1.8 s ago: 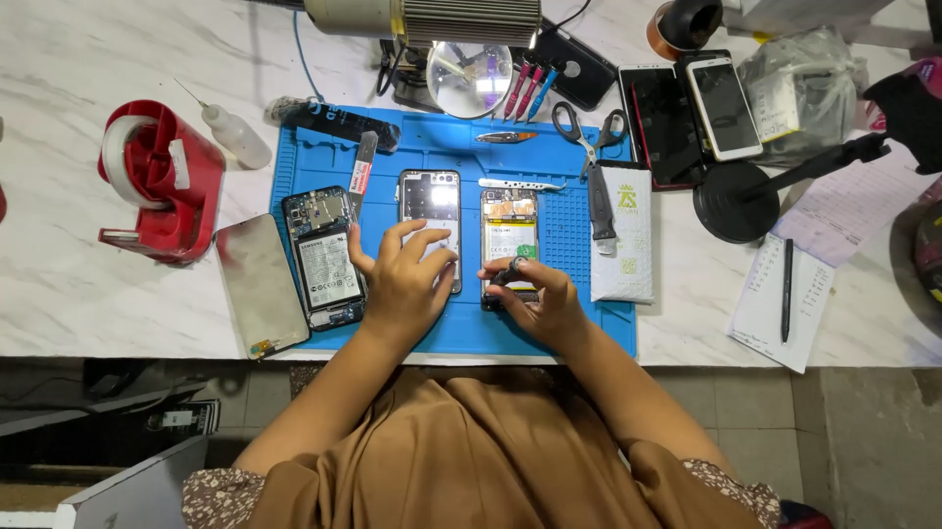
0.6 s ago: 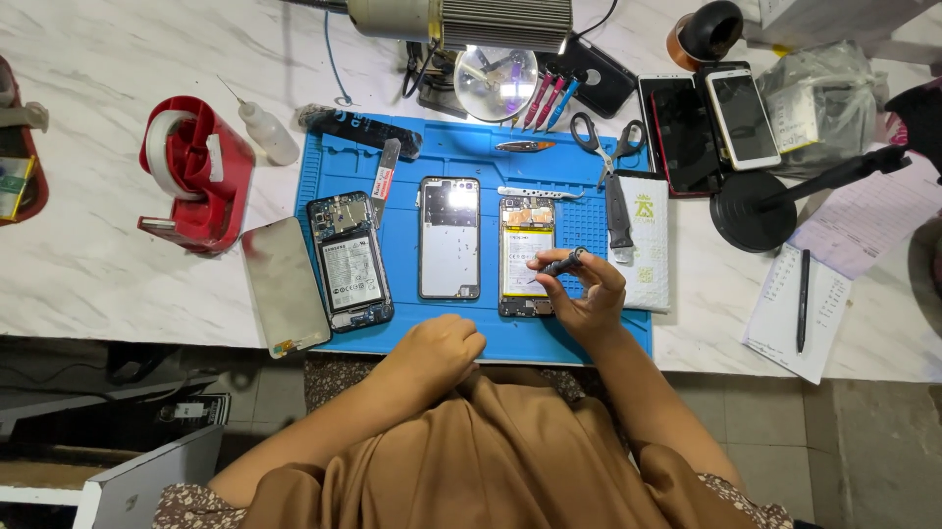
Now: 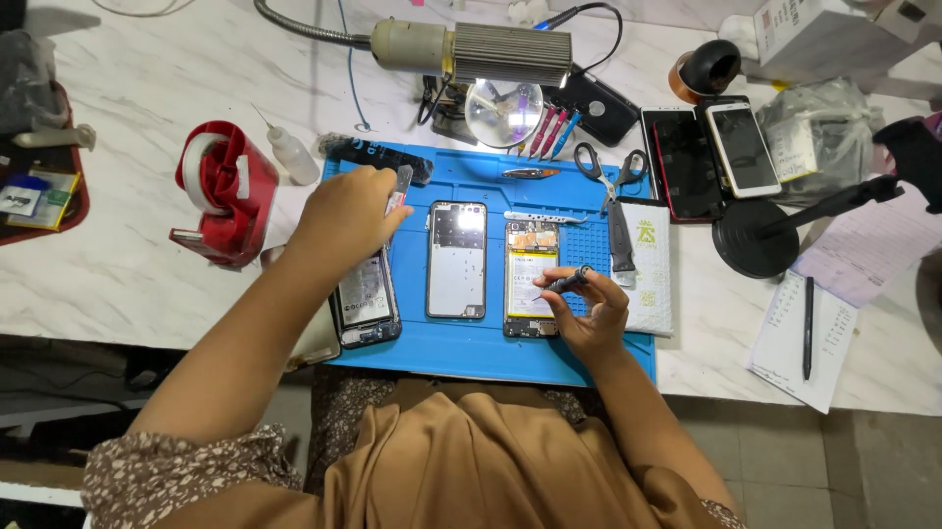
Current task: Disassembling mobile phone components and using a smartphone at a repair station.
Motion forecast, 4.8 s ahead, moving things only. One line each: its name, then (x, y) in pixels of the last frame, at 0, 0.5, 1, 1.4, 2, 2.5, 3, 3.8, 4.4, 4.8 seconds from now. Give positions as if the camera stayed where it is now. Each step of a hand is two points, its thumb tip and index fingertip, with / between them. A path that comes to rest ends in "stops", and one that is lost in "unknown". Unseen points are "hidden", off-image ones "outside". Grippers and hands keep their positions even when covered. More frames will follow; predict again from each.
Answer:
small dark screwdriver: (565, 282) (571, 283) (572, 281) (569, 283) (537, 303) (527, 302) (533, 306) (525, 302) (512, 296) (512, 310)
flat metal tool with red and white label: (399, 190) (430, 169) (399, 170) (368, 170) stops
left hand: (404, 215)/(386, 204) (404, 193)/(412, 176) (383, 151)/(390, 167) (433, 221)/(440, 217) (509, 322)/(497, 309) (504, 324)/(491, 308) stops
right hand: (546, 295)/(592, 269) (553, 293)/(600, 266) (552, 292)/(596, 265) (549, 295)/(598, 272) (515, 318)/(556, 294) (506, 314)/(542, 291) (511, 315)/(549, 298) (504, 313)/(537, 297) (495, 310)/(513, 282) (491, 324)/(512, 299)

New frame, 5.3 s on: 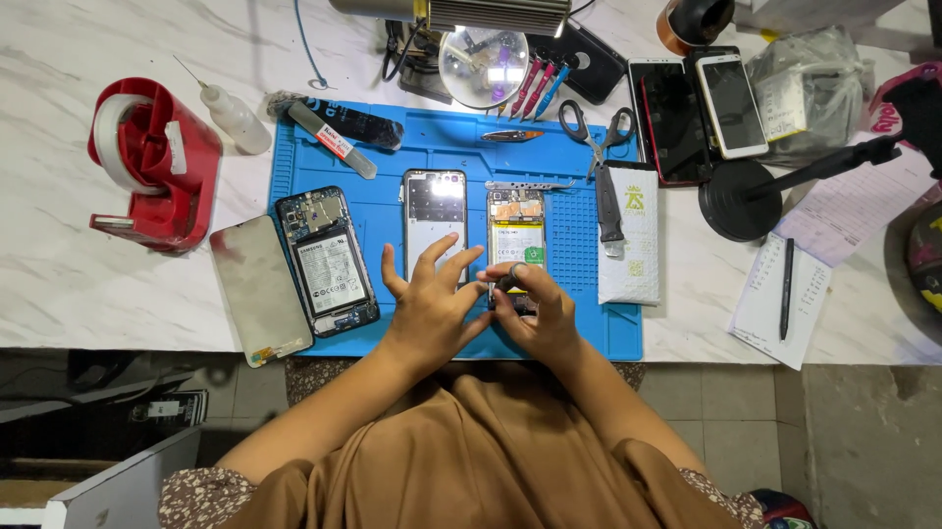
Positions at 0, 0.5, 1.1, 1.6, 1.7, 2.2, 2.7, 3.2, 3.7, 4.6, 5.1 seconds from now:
small dark screwdriver: (506, 281) (502, 294) (502, 291) (506, 281) (507, 284) (503, 285) (508, 282) (508, 283) (522, 273) (530, 290) (515, 309)
left hand: (489, 304)/(478, 290) (486, 303)/(477, 292) (486, 302)/(477, 290) (489, 304)/(477, 291) (489, 305)/(477, 290) (489, 304)/(477, 291) (488, 303)/(477, 292) (486, 300)/(479, 292) (488, 295)/(479, 293) (468, 281)/(470, 288) (472, 291)/(472, 298)
right hand: (488, 292)/(513, 266) (484, 300)/(510, 278) (486, 302)/(513, 276) (496, 298)/(517, 267) (496, 294)/(520, 271) (493, 299)/(514, 272) (506, 297)/(522, 265) (498, 292)/(519, 269) (507, 289)/(548, 252) (513, 304)/(556, 271) (500, 314)/(525, 299)

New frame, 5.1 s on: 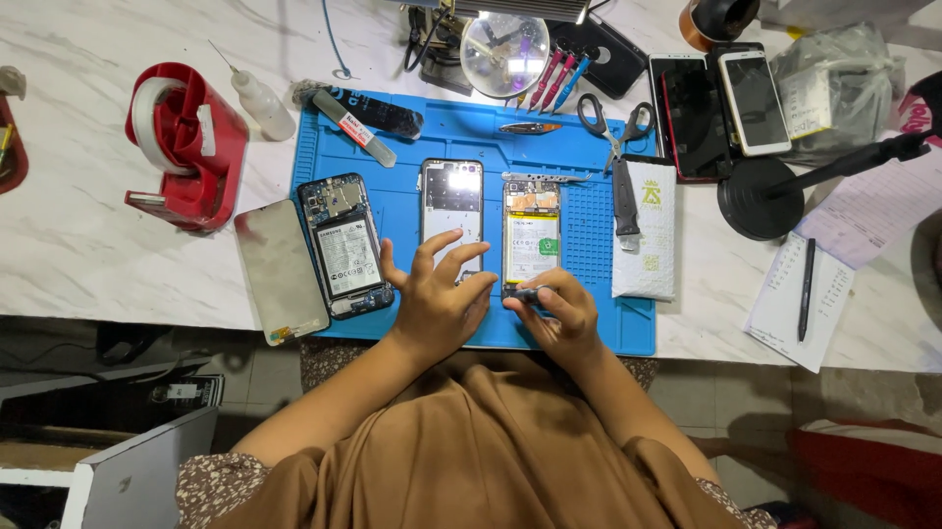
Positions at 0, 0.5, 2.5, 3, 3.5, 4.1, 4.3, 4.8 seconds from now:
black zippered money bag: hidden hidden outside hidden hidden (39, 210) (65, 207) (65, 207)

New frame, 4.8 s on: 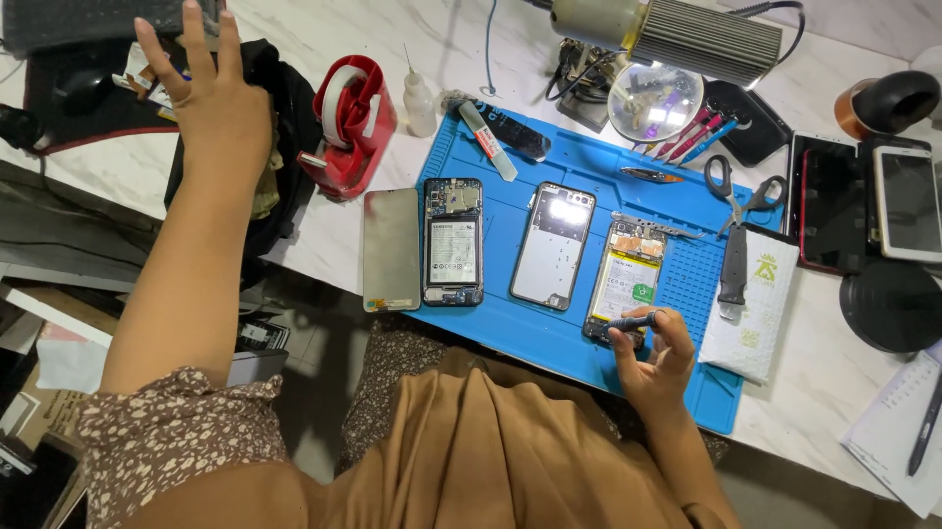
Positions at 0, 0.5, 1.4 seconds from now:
left hand: (223, 122)/(243, 141) (238, 98)/(246, 103) outside/(176, 9)

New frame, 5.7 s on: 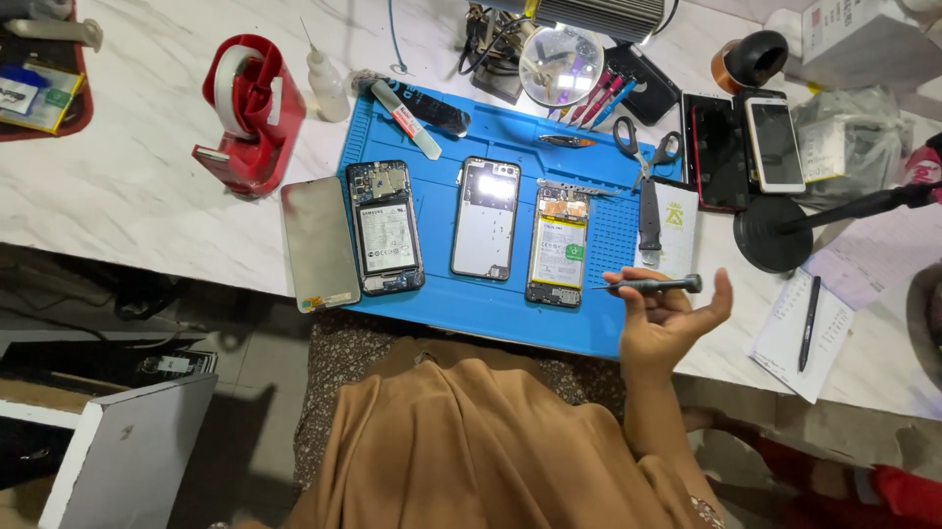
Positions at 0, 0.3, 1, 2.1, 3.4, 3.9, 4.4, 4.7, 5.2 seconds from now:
small dark screwdriver: (656, 284) (616, 286) (611, 278) (590, 272) (598, 275) stops
right hand: (625, 287)/(727, 270) (588, 293)/(653, 283) (585, 284)/(642, 272) (566, 280)/(602, 266) (575, 281)/(617, 271) (585, 282)/(616, 267) (585, 287)/(621, 269) stops

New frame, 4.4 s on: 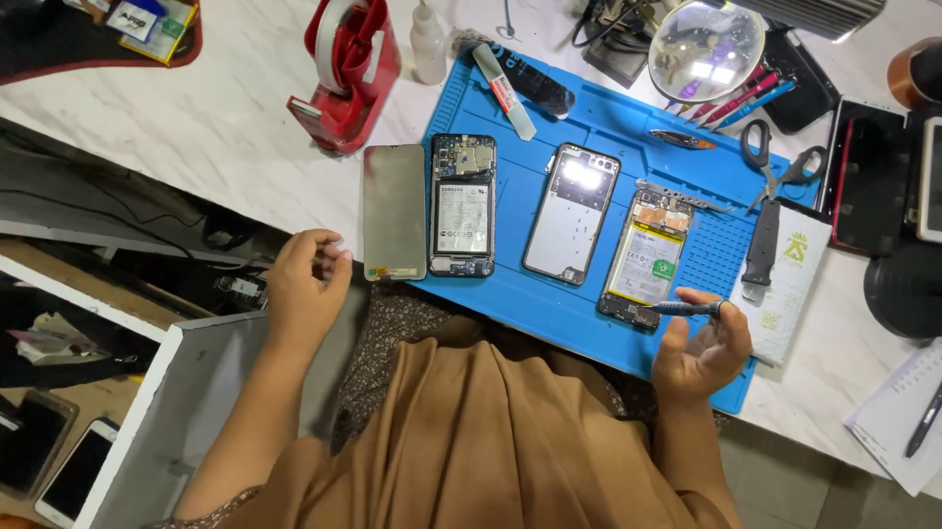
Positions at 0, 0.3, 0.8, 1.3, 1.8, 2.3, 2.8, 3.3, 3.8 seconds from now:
brown phone flex cable: hidden hidden outside outside outside outside outside (417, 150) (419, 173)
left hand: (344, 253)/(337, 242) (364, 259)/(354, 243) (393, 258)/(385, 241) (359, 229)/(354, 204) (117, 43)/(92, 20) (88, 36)/(90, 24) outside/(190, 1) (398, 162)/(409, 163) (411, 191)/(408, 190)
right hand: (672, 317)/(723, 308) (670, 314)/(721, 307) (665, 316)/(723, 313) (667, 316)/(716, 313) (665, 313)/(720, 309) (665, 307)/(721, 304) (657, 305)/(721, 304) stops

